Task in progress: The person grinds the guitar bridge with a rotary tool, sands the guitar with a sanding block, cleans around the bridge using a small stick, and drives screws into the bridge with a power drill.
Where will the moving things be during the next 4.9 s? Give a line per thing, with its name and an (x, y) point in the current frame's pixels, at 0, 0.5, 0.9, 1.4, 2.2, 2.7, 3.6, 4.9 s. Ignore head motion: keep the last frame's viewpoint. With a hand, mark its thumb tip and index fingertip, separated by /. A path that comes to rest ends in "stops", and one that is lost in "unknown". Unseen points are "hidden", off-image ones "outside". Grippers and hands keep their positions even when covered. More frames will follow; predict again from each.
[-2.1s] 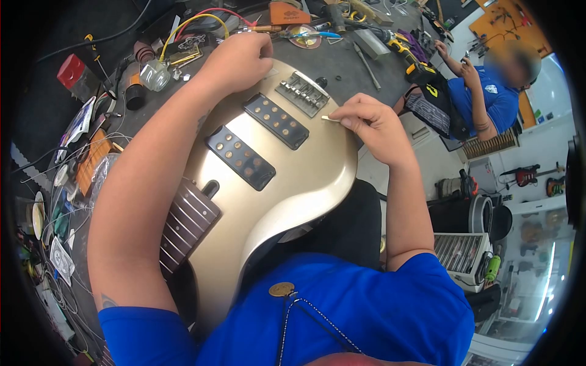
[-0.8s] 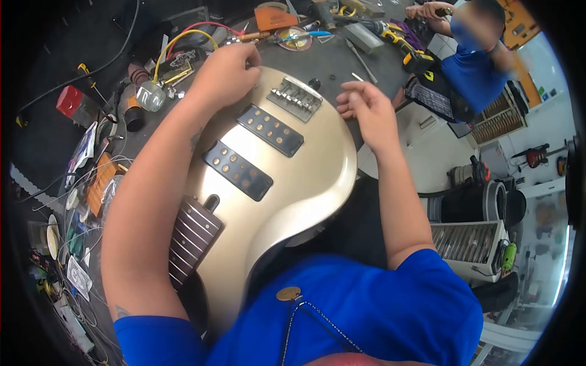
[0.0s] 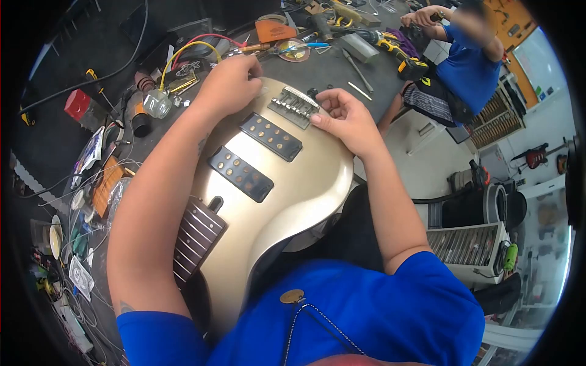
small pale wooden stick: (360, 91) (360, 91) hidden hidden (358, 89) (352, 87) (328, 113) (328, 106)
right hand: (316, 115)/(317, 102) (333, 115)/(327, 112) (328, 121)/(320, 117) (328, 120)/(322, 115) (356, 90)/(357, 86) (356, 90)/(353, 84) (330, 116)/(324, 115) (330, 111)/(326, 109)

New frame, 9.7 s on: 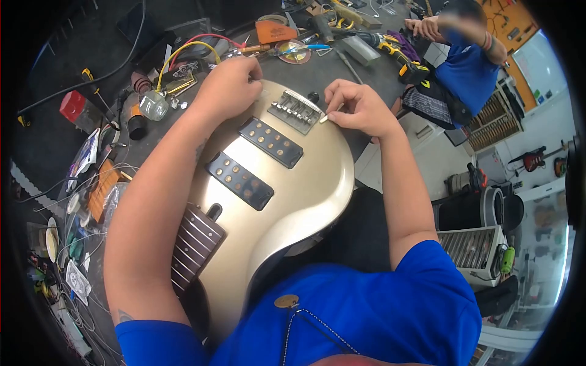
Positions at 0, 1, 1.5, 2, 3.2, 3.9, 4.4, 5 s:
small pale wooden stick: (331, 113) (325, 117) (328, 113) (323, 120) (326, 118) (341, 107) (347, 72) (347, 72)
right hand: (331, 117)/(332, 115) (327, 118)/(327, 116) (329, 117)/(330, 115) (323, 125)/(325, 122) (327, 119)/(329, 115) (342, 100)/(342, 96) (333, 116)/(326, 101) (341, 109)/(342, 108)

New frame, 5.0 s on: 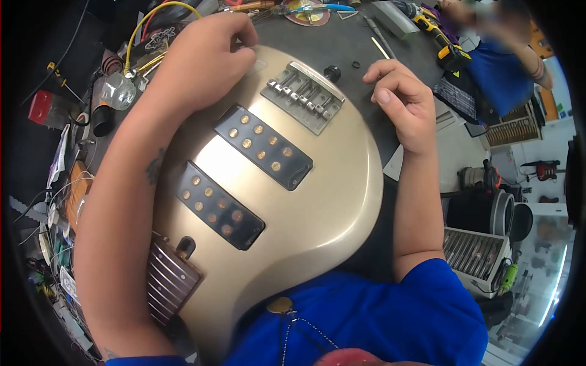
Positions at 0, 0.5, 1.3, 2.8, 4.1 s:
left hand: (241, 51)/(242, 41) (241, 55)/(244, 46) (246, 62)/(250, 48) (272, 62)/(280, 45) (267, 79)/(279, 73)
right hand: (373, 98)/(374, 96) (322, 192)/(316, 127) (334, 124)/(321, 91) (373, 59)/(363, 62) (402, 63)/(397, 73)

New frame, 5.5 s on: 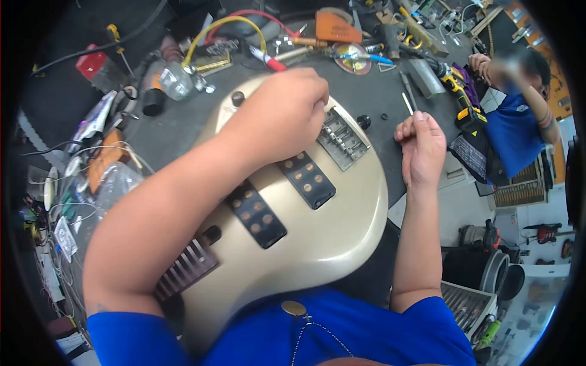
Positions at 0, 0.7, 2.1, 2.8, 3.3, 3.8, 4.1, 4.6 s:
yellow and black cordless drill: (458, 92) (458, 92) (476, 85) (443, 90) (433, 102) (430, 102) stops
left hand: (316, 103)/(318, 101) (319, 111)/(316, 110) (320, 111)/(321, 109) (322, 109)/(321, 109) (320, 109)/(323, 107) (341, 157)/(355, 117) (340, 163)/(352, 117) unknown
right hand: (417, 112)/(413, 126) (393, 76)/(397, 92) (465, 85)/(488, 94) (432, 106)/(462, 86) (419, 123)/(449, 99) stops

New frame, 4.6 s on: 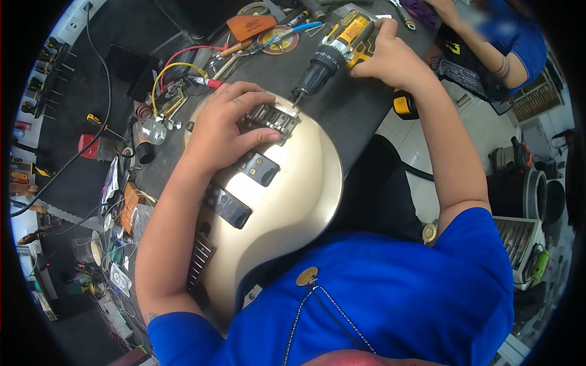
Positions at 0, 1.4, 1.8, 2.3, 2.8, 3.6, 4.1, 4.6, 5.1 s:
right hand: (353, 70)/(382, 26) (354, 46)/(373, 29) (352, 65)/(378, 27) (355, 66)/(379, 34) (355, 68)/(378, 34) (356, 73)/(378, 37) (353, 72)/(380, 33) (355, 65)/(382, 22) (353, 65)/(380, 23)

